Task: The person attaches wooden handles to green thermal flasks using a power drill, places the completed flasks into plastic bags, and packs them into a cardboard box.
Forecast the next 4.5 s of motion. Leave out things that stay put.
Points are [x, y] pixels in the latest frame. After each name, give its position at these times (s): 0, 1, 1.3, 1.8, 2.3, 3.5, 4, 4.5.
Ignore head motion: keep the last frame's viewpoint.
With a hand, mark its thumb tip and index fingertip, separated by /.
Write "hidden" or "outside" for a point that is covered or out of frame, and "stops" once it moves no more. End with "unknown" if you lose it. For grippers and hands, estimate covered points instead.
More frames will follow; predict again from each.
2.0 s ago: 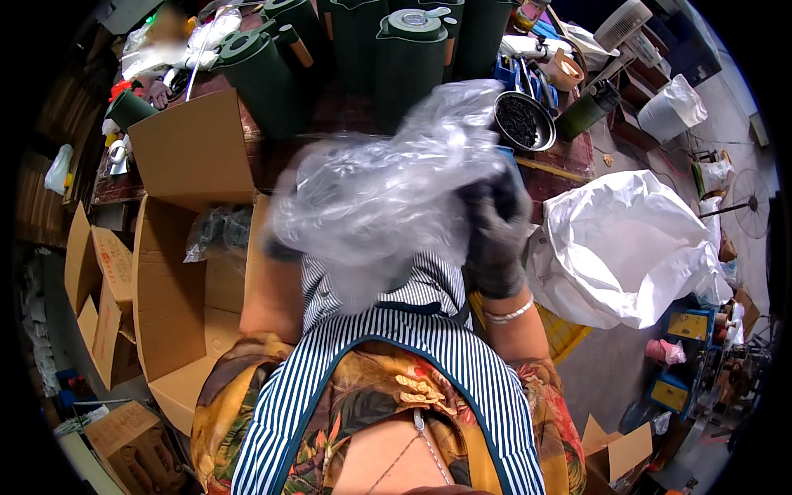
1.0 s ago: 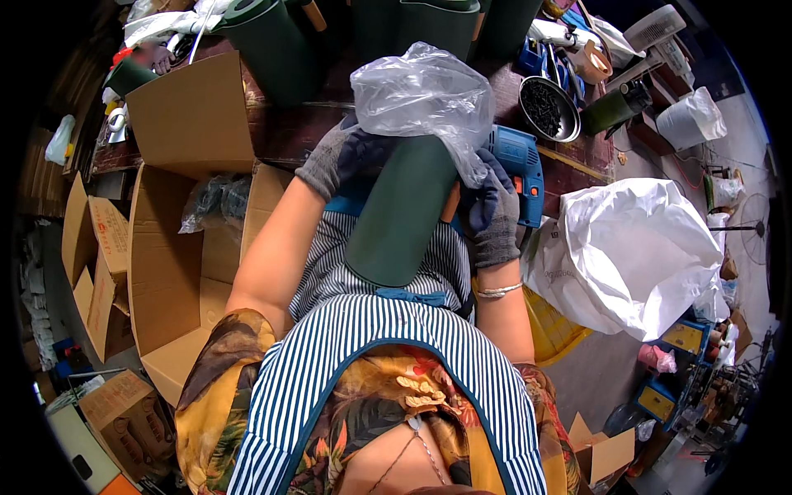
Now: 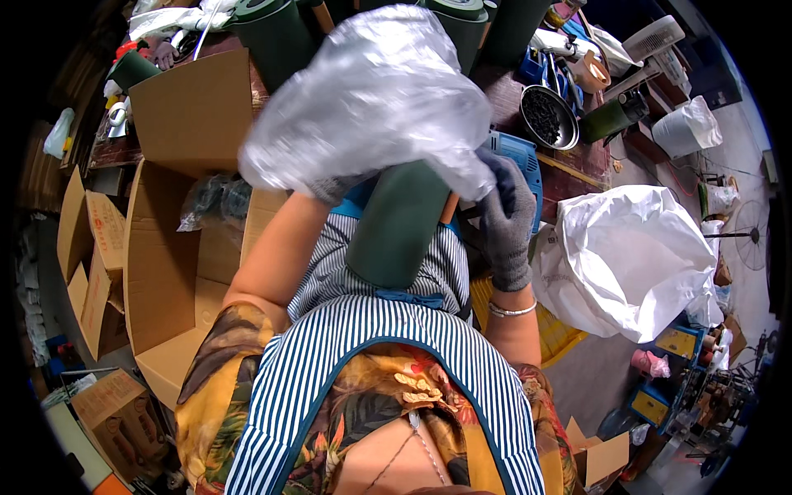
green flask with wooden handle: [398, 217] [398, 217] [398, 217] [390, 207] [256, 242] hidden [178, 191] [178, 191]
clear plastic bag: [375, 109] [397, 100] [376, 149] [392, 204] [267, 240] hidden [178, 191] [178, 191]
green flask with wooden handle: [275, 43] [275, 43] [275, 43] [275, 43] [275, 43] [280, 52] [379, 223] [381, 220]
blue power drill: [517, 158] [517, 158] [517, 158] [517, 158] [517, 158] [517, 158] [499, 158] [492, 194]
left hand: [389, 140]/[377, 94] [367, 147]/[356, 126] [345, 189]/[335, 170] [370, 123]/[374, 89] [230, 212]/[235, 173] [314, 21]/outside [323, 184]/[313, 163] [479, 136]/[492, 124]
right hand: [480, 180]/[476, 153] [482, 173]/[486, 161] [450, 219]/[455, 206] [425, 307]/[415, 295] [426, 271]/[426, 249] [449, 231]/[452, 203] [505, 217]/[537, 178] [492, 248]/[533, 213]

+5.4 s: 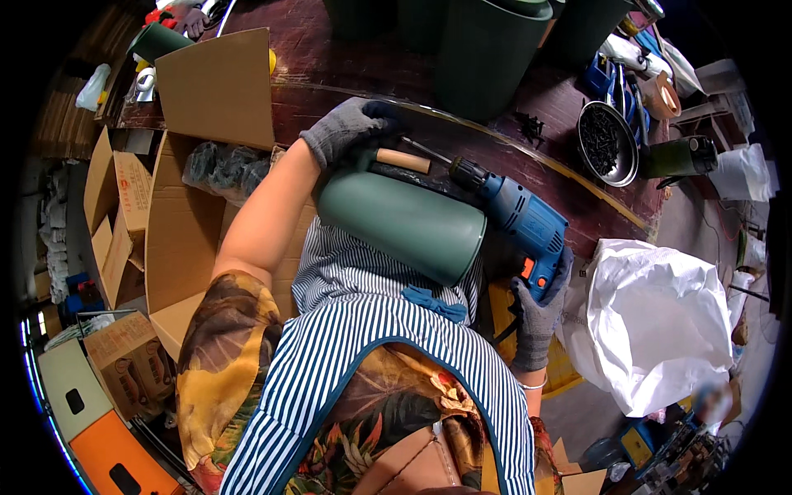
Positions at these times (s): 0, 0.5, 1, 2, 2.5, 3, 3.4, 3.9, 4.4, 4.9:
green flask with wooden handle: [401, 224] [401, 224] [401, 224] [380, 222] [381, 227] [378, 226] [380, 224] [372, 252] [413, 212] [409, 203]
blue power drill: [526, 219] [527, 216] [526, 217] [539, 238] [519, 219] [516, 217] [514, 214] [536, 182] [547, 175] [547, 175]
small black screw: [402, 137] [408, 132] [414, 130] [420, 178] hidden hidden hidden hidden hidden hidden
left hand: [394, 125]/[402, 124] [403, 127]/[407, 123] [406, 126]/[409, 120] [362, 167]/[388, 141] [367, 169]/[383, 151] [363, 171]/[377, 155] [371, 177]/[384, 147] [333, 231]/[348, 196] [470, 229]/[474, 219] [463, 203]/[476, 197]
right hand: [515, 282]/[564, 251] [512, 281]/[565, 253] [512, 282]/[564, 254] [579, 269]/[553, 268] [567, 244]/[532, 254] [563, 240]/[536, 246] [550, 243]/[540, 233] [557, 211]/[567, 206] [652, 307]/[656, 310] [688, 320]/[695, 310]

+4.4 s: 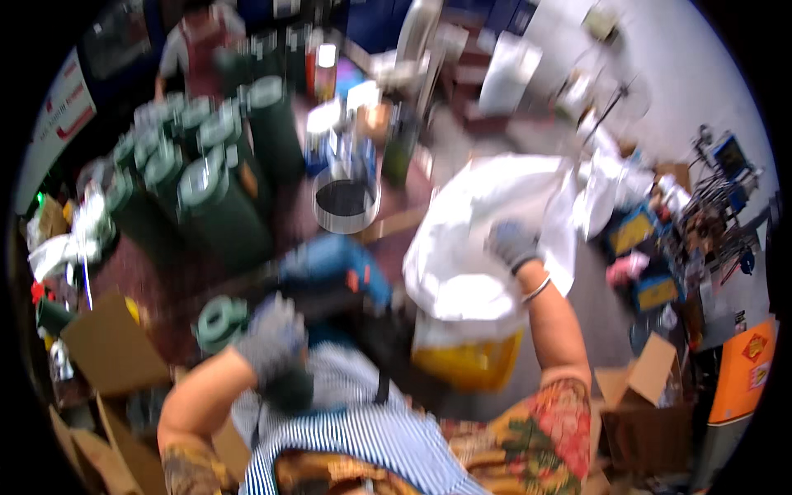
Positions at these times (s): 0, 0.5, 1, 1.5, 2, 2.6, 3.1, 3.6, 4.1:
green flask with wooden handle: [257, 356] [259, 355] [255, 368] [255, 368] [255, 368] [255, 368] [255, 368] [249, 383] [194, 440]
clear plastic bag: hidden hidden [537, 209] [403, 306] [288, 383] [265, 278] [258, 288] [258, 372] [198, 439]
left hand: [298, 339]/[298, 331] [290, 328]/[295, 318] [338, 346]/[354, 309] [359, 241]/[350, 206] [206, 388]/[213, 364] [226, 332]/[229, 330] [243, 365]/[233, 346] [204, 316]/[191, 294] [152, 455]/[134, 426]
right hand: [485, 242]/[494, 239] [509, 212]/[507, 201] [586, 212]/[587, 196] [465, 254]/[446, 226] [338, 311]/[324, 287] [306, 306]/[297, 302] [304, 318]/[304, 307] [342, 425]/[319, 413] [316, 392]/[304, 378]

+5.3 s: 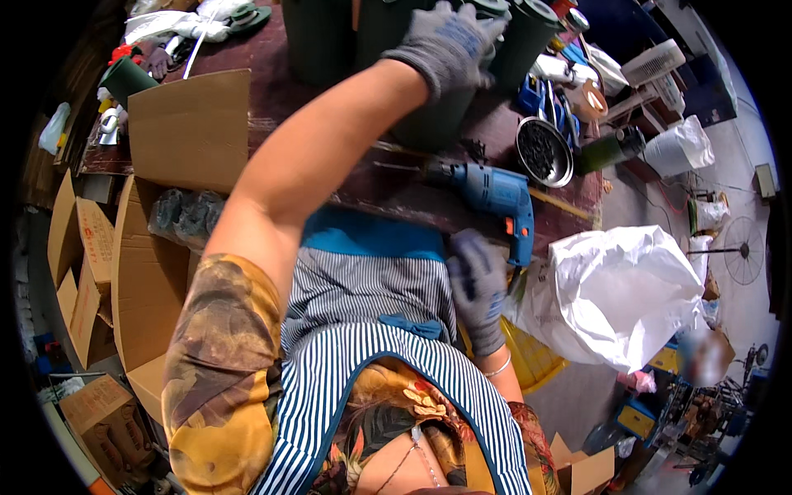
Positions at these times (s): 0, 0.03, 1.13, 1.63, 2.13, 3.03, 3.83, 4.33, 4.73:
green flask with wooden handle: [439, 93] [430, 97] [377, 250] [377, 250] [377, 250] [377, 250] [377, 250] [356, 249] [355, 248]
blue power drill: [495, 191] [495, 191] [480, 219] [479, 221] [486, 225] [485, 222] [486, 224] [508, 251] [503, 246]
small black screw: hidden hidden hidden hidden hidden [374, 158] [375, 159] [391, 205] [379, 208]
left hand: [465, 69]/[466, 6] [451, 72]/[452, 6] [462, 144]/[481, 129] [464, 134]/[469, 112] [352, 147]/[362, 135] [366, 153]/[382, 140] [371, 150]/[382, 136] [342, 201]/[348, 174] [342, 202]/[353, 177]
right hand: [459, 266]/[468, 241] [483, 259]/[496, 234] [480, 275]/[522, 245] [483, 274]/[524, 243] [488, 282]/[521, 252] [488, 280]/[522, 251] [516, 261]/[508, 254] [546, 272]/[526, 273] [541, 263]/[523, 266]

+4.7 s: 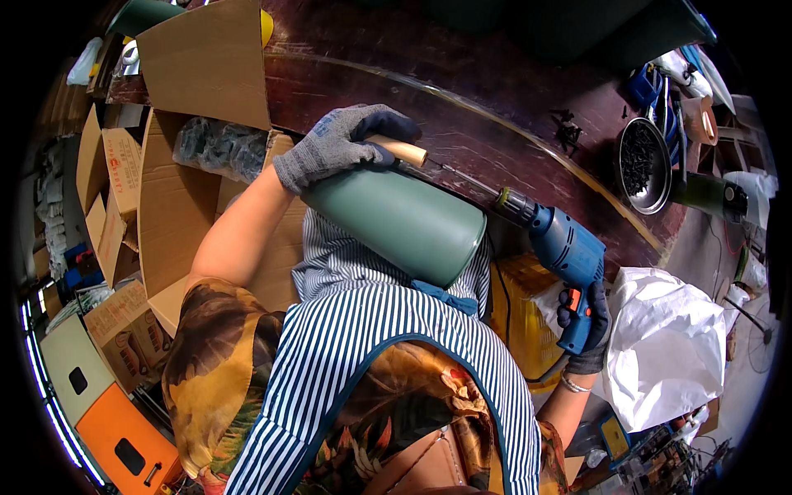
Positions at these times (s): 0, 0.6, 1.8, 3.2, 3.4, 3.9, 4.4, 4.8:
green flask with wooden handle: [396, 223] [403, 226] [409, 222] [468, 251] stops
clear plastic bag: hidden hidden hidden [674, 351] [689, 386] [550, 341] [517, 301] [444, 165]
blue power drill: [567, 246] [558, 232] [555, 232] [580, 190] stops
left hand: [388, 162]/[407, 128] [397, 166]/[414, 137] [387, 183]/[399, 146] [477, 252]/[527, 246] [518, 293]/[574, 280] [595, 312]/[620, 277] [417, 256]/[445, 240] [401, 128]/[439, 122]
right hand: [600, 283]/[581, 277] [599, 270]/[579, 265] [578, 269]/[571, 248] [698, 385]/[704, 373] [703, 441]/[711, 437] [446, 455]/[449, 439] [629, 370]/[655, 321] [570, 279]/[590, 205]

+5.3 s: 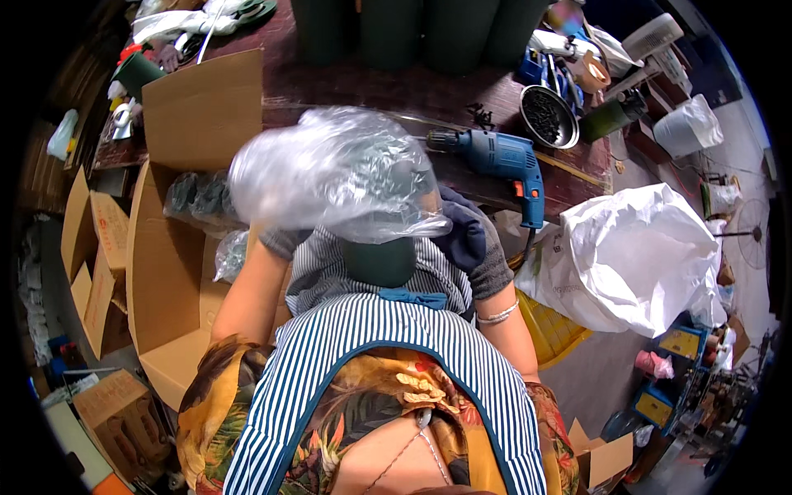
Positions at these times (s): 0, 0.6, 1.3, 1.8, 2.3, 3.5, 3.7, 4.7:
green flask with wooden handle: [380, 217] [352, 221] [151, 269] [214, 222] stops
clear plastic bag: [340, 176] [369, 216] [153, 260] [214, 222] stops
green flask: [391, 33] [391, 33] [391, 33] [391, 33] [372, 21] [388, 224] stops
blue power drill: [500, 156] [500, 156] [500, 156] [500, 156] [500, 156] [490, 176] stops
left hand: [335, 194]/[340, 180] [404, 186]/[429, 143] [175, 250]/[175, 249] [212, 163]/[208, 147] [375, 11]/outside [473, 107]/[476, 97] [411, 74]/[412, 73] [380, 63]/[385, 47]
right hand: [448, 206]/[432, 192] [404, 293]/[400, 291] [398, 241]/[390, 235] [430, 240]/[425, 225] [527, 206]/[551, 183] [493, 232]/[529, 202] [495, 231]/[532, 199] [500, 224]/[536, 195]

